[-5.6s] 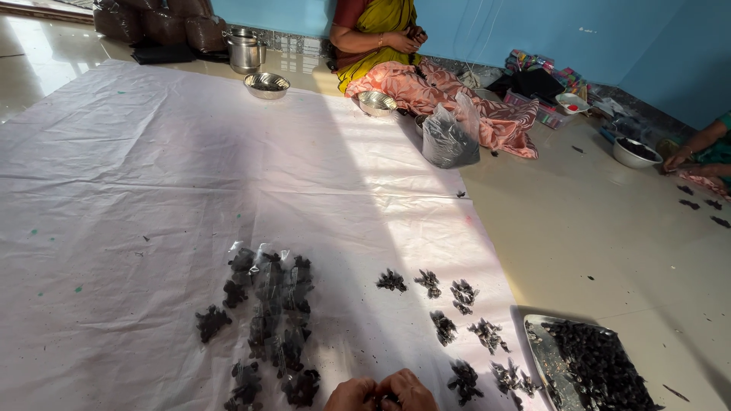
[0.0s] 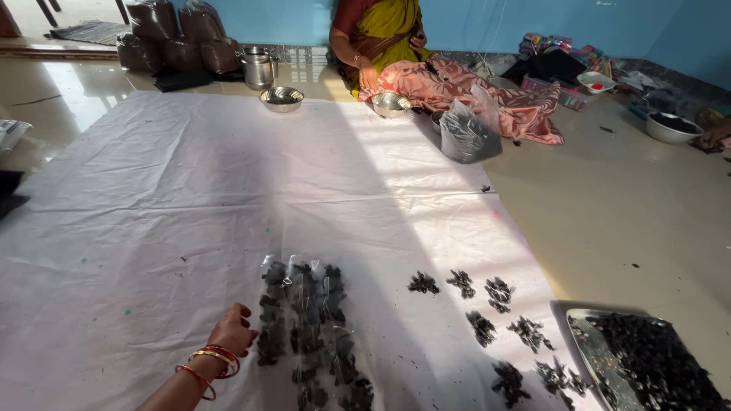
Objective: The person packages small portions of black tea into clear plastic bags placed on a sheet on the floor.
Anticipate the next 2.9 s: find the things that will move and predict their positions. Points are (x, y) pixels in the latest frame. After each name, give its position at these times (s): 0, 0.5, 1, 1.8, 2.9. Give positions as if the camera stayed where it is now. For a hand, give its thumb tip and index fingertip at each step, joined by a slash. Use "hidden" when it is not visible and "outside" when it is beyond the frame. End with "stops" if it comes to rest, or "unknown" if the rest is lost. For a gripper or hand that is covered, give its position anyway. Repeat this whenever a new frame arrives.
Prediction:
small clear plastic bag: hidden hidden (419, 393) (426, 403) (420, 408)
left hand: (255, 332)/(252, 314) (375, 371)/(346, 388) (405, 391)/(399, 392) (422, 388)/(403, 399) (422, 410)/(412, 403)

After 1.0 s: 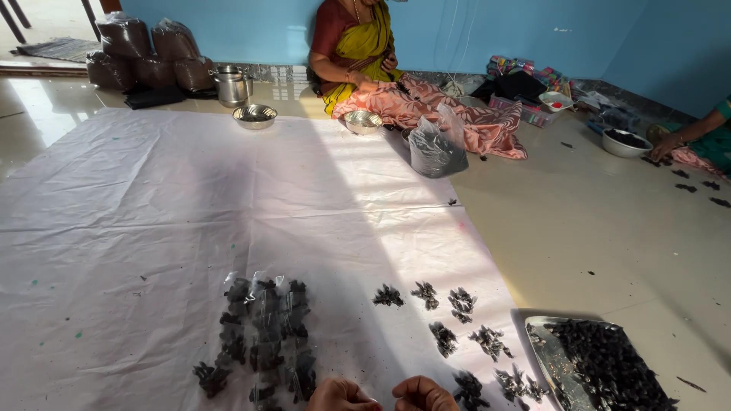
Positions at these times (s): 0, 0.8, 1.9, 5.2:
small clear plastic bag: (386, 402) outside outside outside
left hand: (372, 401)/(367, 403) (388, 397)/(369, 409) outside outside
right hand: (401, 401)/(400, 388) (404, 406)/(404, 394) (412, 410)/(392, 402) unknown

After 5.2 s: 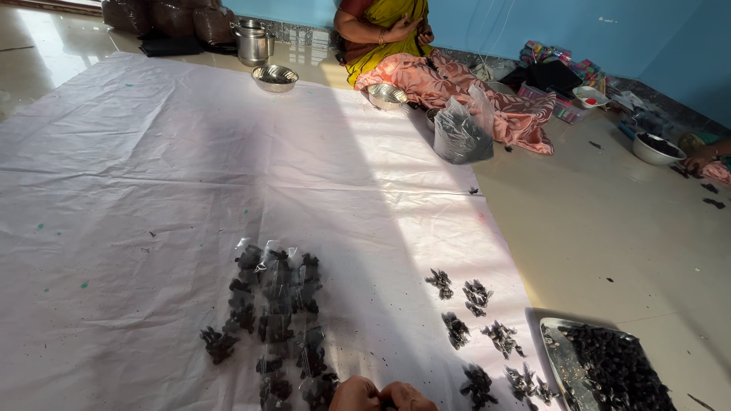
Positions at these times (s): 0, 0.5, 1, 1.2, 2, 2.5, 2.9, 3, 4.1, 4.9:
small clear plastic bag: (386, 405) (381, 397) (378, 398) (376, 405) (393, 386) (394, 388) (390, 387) (392, 390) (403, 372) (399, 371)
small portion of black tea: hidden (381, 396) (378, 401) (381, 400) (393, 398) (394, 398) (388, 395) (389, 394) (401, 373) (398, 370)
left hand: (372, 403)/(375, 399) (371, 380)/(375, 390) (362, 376)/(363, 386) (365, 382)/(366, 394) (383, 399)/(380, 389) (388, 404)/(394, 382) (389, 403)/(394, 381) (390, 404)/(394, 383) (376, 352)/(390, 367) (373, 350)/(388, 364)

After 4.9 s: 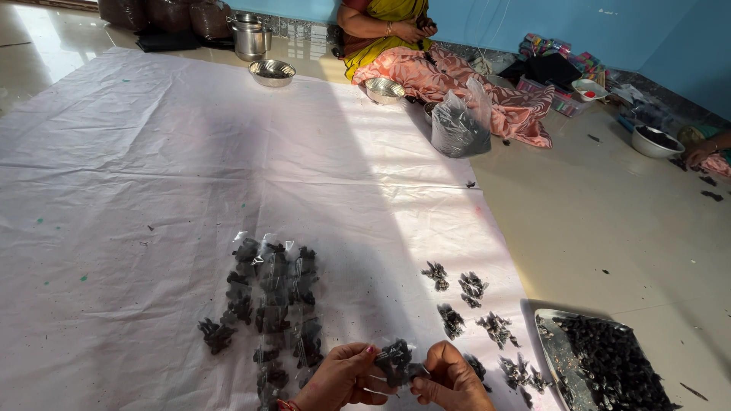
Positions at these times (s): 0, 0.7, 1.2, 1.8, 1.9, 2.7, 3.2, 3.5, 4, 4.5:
small clear plastic bag: (396, 364) (396, 364) (395, 362) (395, 363) (395, 362) (394, 362) (396, 362) (394, 363) (380, 384) (359, 337)
small portion of black tea: (394, 362) (393, 361) (391, 360) (391, 361) (390, 360) (400, 360) (406, 363) (404, 364) (381, 390) (381, 394)
left hand: (371, 344)/(386, 357) (370, 343)/(383, 354) (368, 338)/(385, 355) (369, 338)/(386, 354) (370, 338)/(385, 355) (385, 366)/(385, 360) (385, 360)/(385, 357) (384, 361)/(385, 360) (375, 360)/(365, 379) (346, 328)/(348, 343)
right hand: (417, 378)/(430, 366) (416, 382)/(415, 373) (416, 381)/(414, 370) (416, 382)/(412, 368) (415, 383)/(411, 367) (405, 390)/(419, 384) (410, 384)/(423, 375) (412, 376)/(417, 350) (412, 373)/(409, 375) (432, 376)/(431, 377)

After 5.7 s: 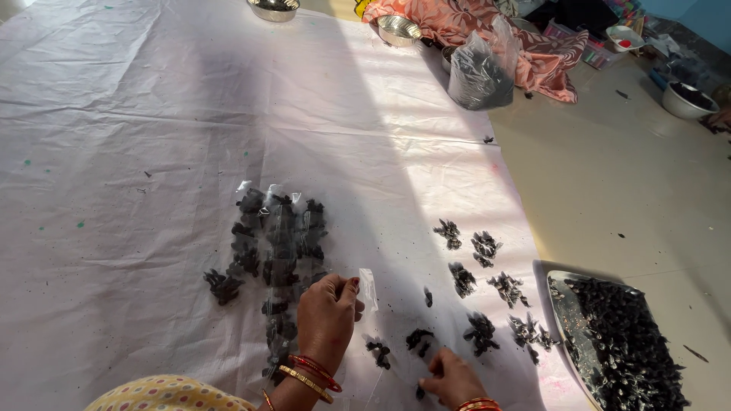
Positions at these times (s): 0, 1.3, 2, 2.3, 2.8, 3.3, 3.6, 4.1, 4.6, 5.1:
small clear plastic bag: (367, 290) (412, 311) (404, 351) (395, 348) (404, 366) (404, 368) (402, 370) (403, 370) (401, 370) (394, 373)
small portion of black tea: (411, 347) hidden (426, 349) (412, 355) (435, 371) (412, 360) (412, 353) (408, 368) (399, 368) (340, 347)
left hand: (355, 278)/(358, 292) (380, 290)/(387, 298) (388, 319)/(374, 288) (400, 342)/(392, 331) (389, 349)/(389, 352) (394, 352)/(385, 358) (395, 347)/(390, 355) (396, 345)/(393, 355) (393, 340)/(389, 348) (394, 335)/(390, 348)
right hand: (424, 375)/(433, 367) (432, 322)/(425, 331) (400, 341)/(403, 345) (388, 351)/(398, 359) (421, 337)/(421, 345) (421, 365)/(407, 343) (410, 358)/(405, 343) (425, 341)/(419, 337) (444, 362)/(450, 358) (392, 366)/(397, 361)

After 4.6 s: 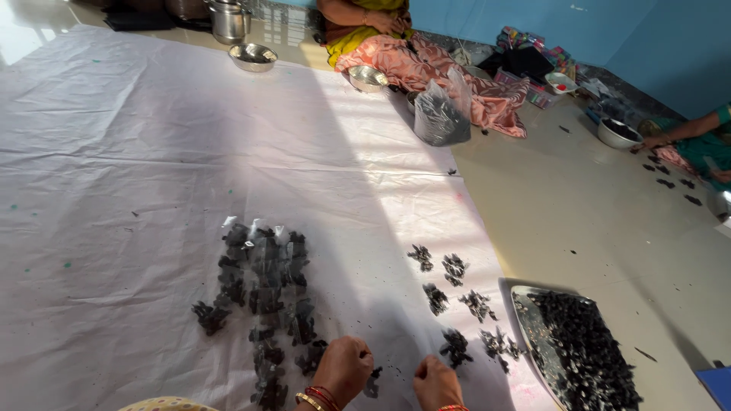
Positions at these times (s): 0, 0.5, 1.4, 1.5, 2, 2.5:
small clear plastic bag: (372, 380) (366, 383) (216, 338) stops
small portion of black tea: (372, 382) (317, 367) (216, 339) stops
clear packet of black tea: (210, 316) (210, 316) (210, 316) (210, 316) (205, 288) (198, 283)
left hand: (365, 356)/(362, 365) (365, 349)/(362, 362) (181, 299)/(176, 331) (176, 305)/(174, 326) (198, 296)/(179, 296) (211, 300)/(195, 270)
right hand: (416, 379)/(421, 374) (366, 383)/(371, 378) (383, 360)/(379, 358) (395, 355)/(390, 356) (398, 366)/(395, 368) (395, 371)/(394, 372)

